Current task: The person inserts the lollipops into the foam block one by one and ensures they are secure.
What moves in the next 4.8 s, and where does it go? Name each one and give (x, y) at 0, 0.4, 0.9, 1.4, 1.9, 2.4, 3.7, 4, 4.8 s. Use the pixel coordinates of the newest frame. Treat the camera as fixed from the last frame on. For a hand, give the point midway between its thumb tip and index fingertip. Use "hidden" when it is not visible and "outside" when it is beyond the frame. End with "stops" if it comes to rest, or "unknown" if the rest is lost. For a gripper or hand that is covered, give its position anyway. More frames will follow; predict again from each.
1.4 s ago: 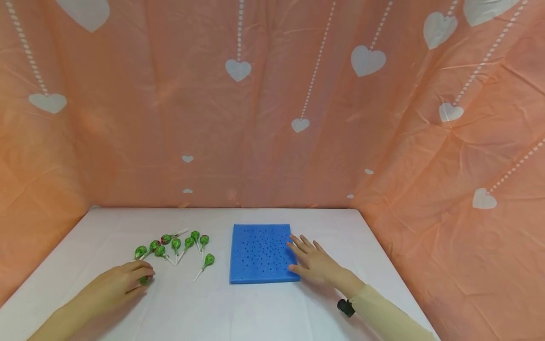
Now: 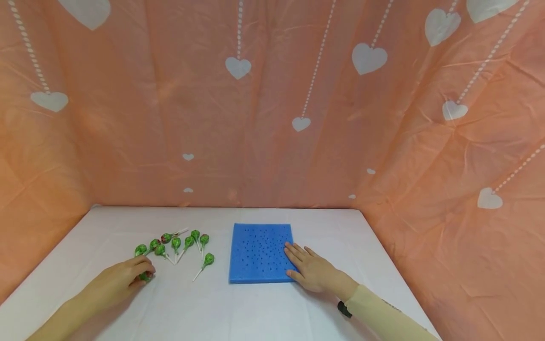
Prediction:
green wrapped lollipop: (146, 276) (152, 273) (170, 260) (193, 249) (211, 241) (225, 234) (241, 225) (242, 227) (243, 230)
left hand: (147, 283) (154, 278) (171, 264) (195, 250) (211, 242) (225, 235) (239, 226) (241, 227) (242, 231)

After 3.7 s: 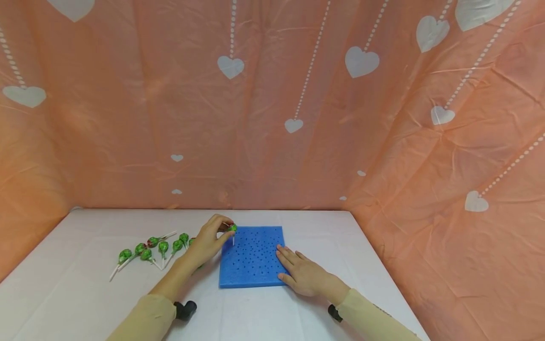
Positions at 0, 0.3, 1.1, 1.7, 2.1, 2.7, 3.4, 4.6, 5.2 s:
green wrapped lollipop: (199, 264) (199, 264) (199, 264) (199, 264) (199, 264) (199, 264) (198, 263) (204, 256) (209, 246)
left hand: (230, 229) (232, 230) (233, 234) (230, 233) (218, 234) (200, 250) (198, 264) (202, 258) (207, 248)

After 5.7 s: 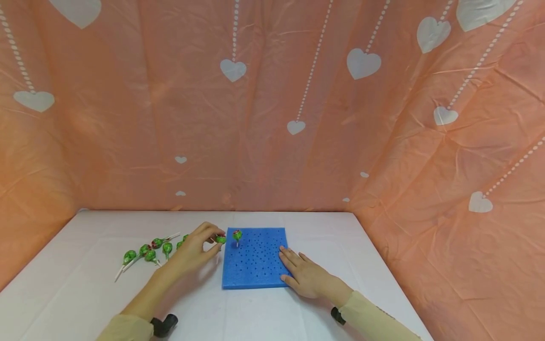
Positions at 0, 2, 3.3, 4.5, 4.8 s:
green wrapped lollipop: (220, 239) (243, 226) (243, 232) (247, 235) (247, 235)
left hand: (219, 240) (242, 228) (242, 234) (231, 228) (217, 225)

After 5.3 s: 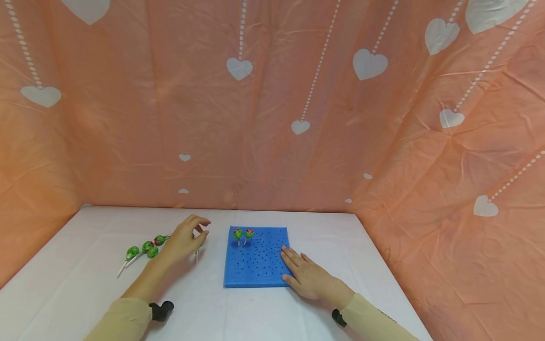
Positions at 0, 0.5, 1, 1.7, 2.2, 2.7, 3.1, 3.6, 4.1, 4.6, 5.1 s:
green wrapped lollipop: (200, 242) (200, 242) (200, 241) (200, 240) (201, 240) (207, 232) (214, 226) (225, 224) (238, 226) (248, 228) (256, 227)
left hand: (205, 228) (201, 234) (199, 240) (200, 242) (202, 242) (207, 233) (213, 227) (224, 224) (235, 225) (246, 228) (254, 227)

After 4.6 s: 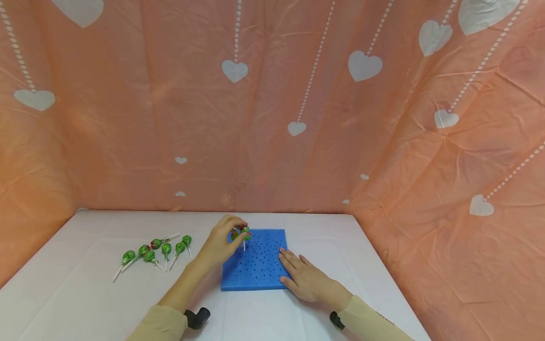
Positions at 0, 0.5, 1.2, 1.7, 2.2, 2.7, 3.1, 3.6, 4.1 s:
green wrapped lollipop: (245, 230) (253, 229) (255, 229) (255, 231) (254, 233) (254, 234) stops
left hand: (243, 231) (251, 229) (255, 231) (254, 232) (253, 235) (253, 236) (253, 236) (250, 233) (232, 228)

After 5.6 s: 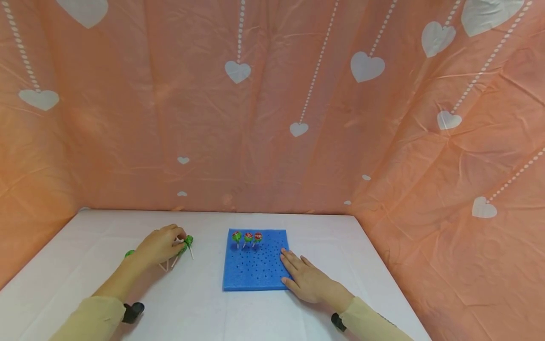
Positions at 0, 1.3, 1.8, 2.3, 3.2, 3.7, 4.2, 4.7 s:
green wrapped lollipop: (182, 247) (186, 245) (189, 237) (201, 233) (223, 232) (238, 233) (251, 232) (259, 231)
left hand: (182, 244) (185, 247) (190, 240) (200, 235) (222, 233) (237, 234) (250, 234) (259, 232)

